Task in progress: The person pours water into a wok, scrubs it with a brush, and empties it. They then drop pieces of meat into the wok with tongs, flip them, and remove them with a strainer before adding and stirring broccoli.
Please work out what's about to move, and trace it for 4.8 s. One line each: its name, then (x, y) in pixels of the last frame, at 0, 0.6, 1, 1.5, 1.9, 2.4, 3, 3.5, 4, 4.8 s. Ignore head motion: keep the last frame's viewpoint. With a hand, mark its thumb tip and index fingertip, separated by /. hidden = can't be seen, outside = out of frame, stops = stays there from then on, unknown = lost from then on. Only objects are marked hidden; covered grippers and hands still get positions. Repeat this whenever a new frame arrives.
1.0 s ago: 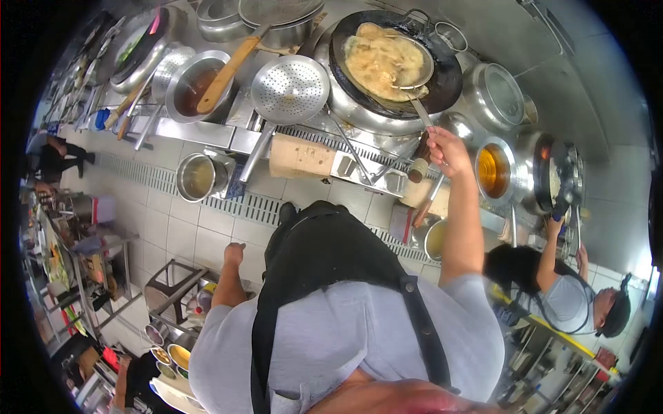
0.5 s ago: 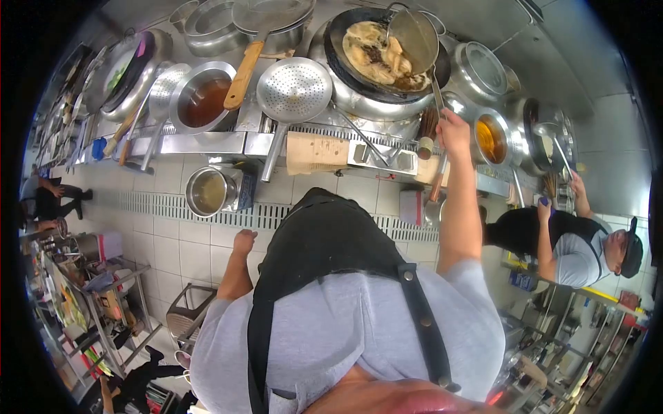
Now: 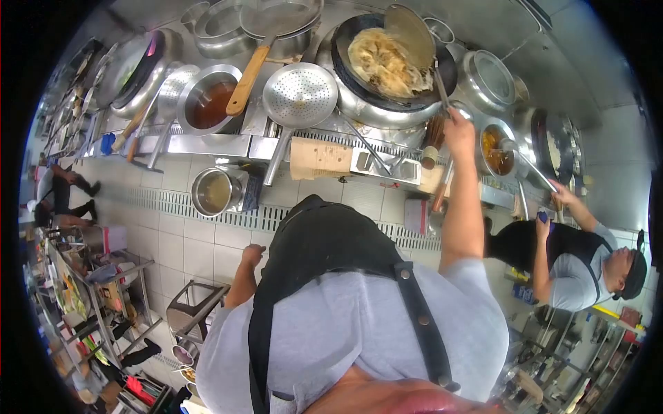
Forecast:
metal-handled mesh strainer: (411, 39) (425, 60) (417, 55) (430, 44) (397, 32) (400, 27) (434, 64) (412, 53) (441, 44) (417, 69)
left hand: (260, 254)/(262, 250) (283, 243)/(284, 244) (292, 240)/(290, 242) (274, 240)/(277, 234) (277, 236)/(277, 233) (277, 258)/(278, 252) (286, 243)/(282, 245) (286, 248)/(284, 249) (284, 263)/(281, 265) (288, 248)/(284, 249)
right hand: (451, 120)/(451, 108) (456, 114)/(451, 112) (448, 119)/(442, 114) (469, 137)/(470, 125) (439, 107)/(439, 95) (452, 104)/(449, 94) (471, 123)/(466, 120) (456, 124)/(450, 118) (473, 108)/(474, 97) (460, 136)/(453, 130)

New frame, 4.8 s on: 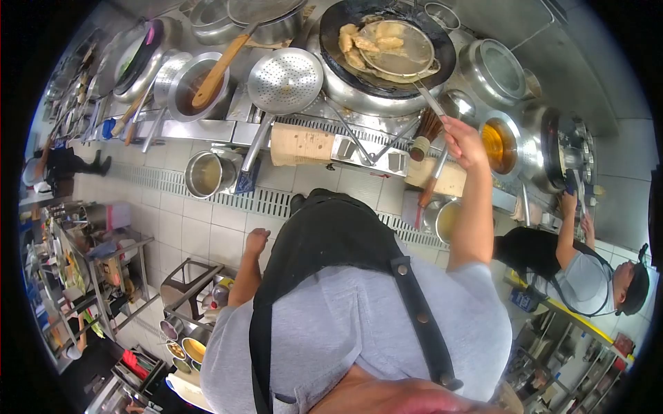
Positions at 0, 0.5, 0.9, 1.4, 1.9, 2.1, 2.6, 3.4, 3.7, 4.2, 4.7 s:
metal-handled mesh strainer: (398, 51) (415, 33) (395, 37) (425, 34) (412, 13) (324, 29) (273, 85) (284, 82) stops
long steel ladle with wooden grip: (458, 105) (458, 105) (458, 105) (458, 105) (458, 105) (458, 105) (458, 105) (531, 53) (574, 31) hidden hidden
left hand: (269, 233)/(266, 234) (266, 238)/(268, 234) (270, 240)/(270, 236) (275, 234)/(272, 233) (283, 248)/(282, 246) (281, 242)/(280, 242) (262, 247)/(260, 248) (289, 235)/(287, 236) (286, 261)/(284, 260) (281, 253)/(277, 251) (254, 265)/(253, 262)
right hand: (447, 126)/(440, 119) (460, 126)/(460, 111) (463, 131)/(461, 116) (465, 121)/(463, 110) (444, 119)/(444, 104) (382, 142)/(378, 128) (313, 170)/(311, 161) (489, 125)/(487, 127) (545, 50)/(546, 54) (445, 167)/(447, 164) (392, 160)/(396, 161)

